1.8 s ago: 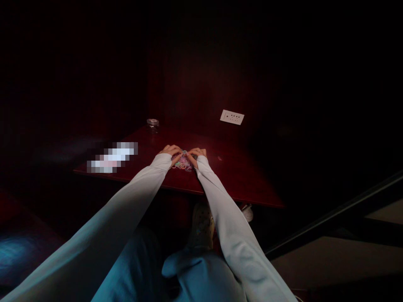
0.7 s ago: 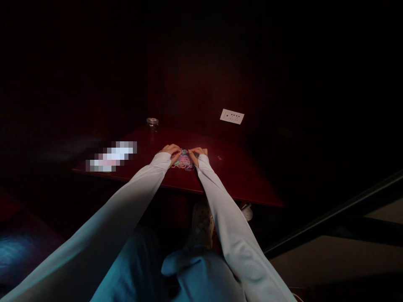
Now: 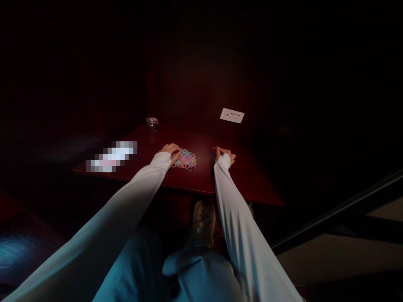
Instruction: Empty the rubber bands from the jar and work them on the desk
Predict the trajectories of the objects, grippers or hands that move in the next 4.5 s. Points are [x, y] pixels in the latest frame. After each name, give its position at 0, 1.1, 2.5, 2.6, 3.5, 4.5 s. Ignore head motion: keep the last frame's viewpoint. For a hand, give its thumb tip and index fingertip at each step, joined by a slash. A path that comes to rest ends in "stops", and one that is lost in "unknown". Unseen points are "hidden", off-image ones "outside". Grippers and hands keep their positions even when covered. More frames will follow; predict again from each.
right hand: [215, 148]/[213, 149] [191, 155]/[189, 151] [183, 159]/[184, 157] [183, 158]/[184, 157] [186, 152]/[186, 154] [189, 152]/[187, 154]

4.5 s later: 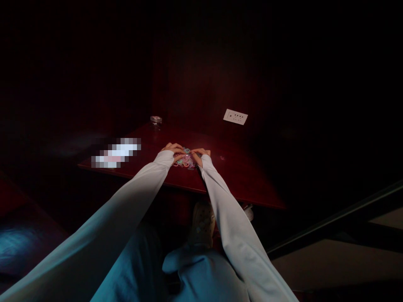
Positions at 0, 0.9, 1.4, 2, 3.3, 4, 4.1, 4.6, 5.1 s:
pink rubber band: hidden hidden hidden [188, 153] [223, 158] hidden hidden hidden hidden
right hand: [192, 152]/[189, 153] [190, 153]/[188, 151] [187, 155]/[186, 153] [188, 153]/[187, 152] [224, 156]/[224, 160] [221, 150]/[219, 149] [207, 150]/[205, 149] [188, 160]/[189, 155] [187, 157]/[188, 157]

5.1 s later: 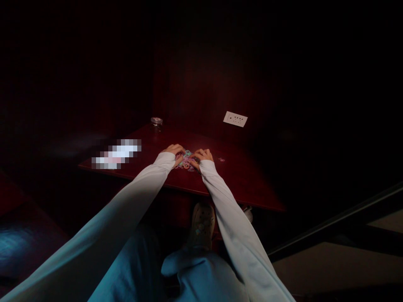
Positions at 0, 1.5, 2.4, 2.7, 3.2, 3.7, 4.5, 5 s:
pink rubber band: hidden hidden [190, 154] [194, 153] [221, 158] [224, 159] hidden hidden
left hand: [181, 157]/[185, 155] [185, 154]/[185, 155] [185, 154]/[185, 156] [183, 153]/[184, 155] [184, 154]/[185, 155] [182, 154]/[184, 154] [175, 153]/[178, 153] [176, 149]/[177, 153]
right hand: [187, 159]/[188, 158] [192, 150]/[191, 155] [189, 153]/[190, 156] [195, 151]/[195, 154] [225, 157]/[224, 160] [231, 155]/[227, 157] [189, 159]/[185, 158] [191, 157]/[187, 157]

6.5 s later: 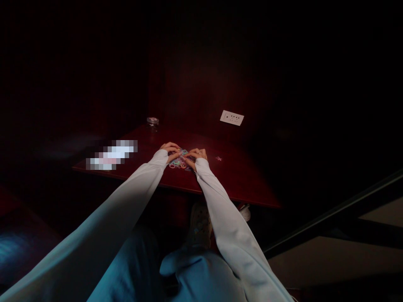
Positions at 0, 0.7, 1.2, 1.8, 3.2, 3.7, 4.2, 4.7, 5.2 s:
pink rubber band: [183, 156] [220, 157] [218, 158] hidden hidden hidden hidden hidden hidden
left hand: [180, 153]/[179, 155] [177, 151]/[177, 154] [177, 152]/[178, 154] [166, 152]/[173, 150] [177, 154]/[181, 153] [170, 150]/[174, 152] [175, 153]/[174, 153] [176, 154]/[175, 155] [174, 150]/[174, 152]
right hand: [182, 158]/[182, 157] [221, 155]/[220, 158] [220, 157]/[221, 160] [210, 153]/[207, 152] [193, 148]/[185, 152] [187, 148]/[180, 155] stops

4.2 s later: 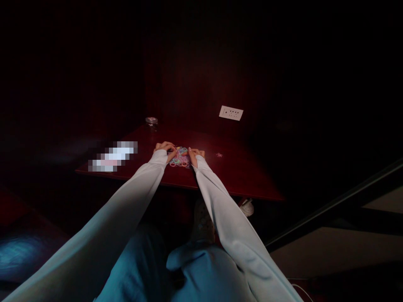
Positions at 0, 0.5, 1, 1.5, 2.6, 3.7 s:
pink rubber band: hidden hidden [176, 149] [181, 151] [225, 154] hidden
right hand: [187, 147]/[182, 155] [187, 147]/[182, 156] [187, 147]/[182, 156] [181, 152]/[181, 154] [228, 152]/[226, 155] [222, 149]/[220, 149]

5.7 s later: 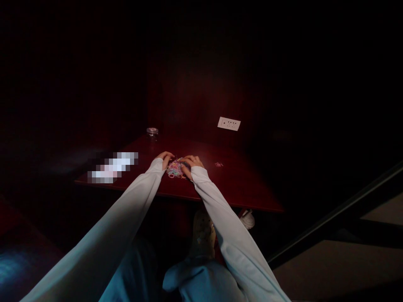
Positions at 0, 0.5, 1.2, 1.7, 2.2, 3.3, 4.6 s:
left hand: [170, 153]/[174, 157] [174, 162]/[176, 162] [177, 167]/[178, 165] [178, 165]/[176, 164] [180, 161]/[177, 162] stops

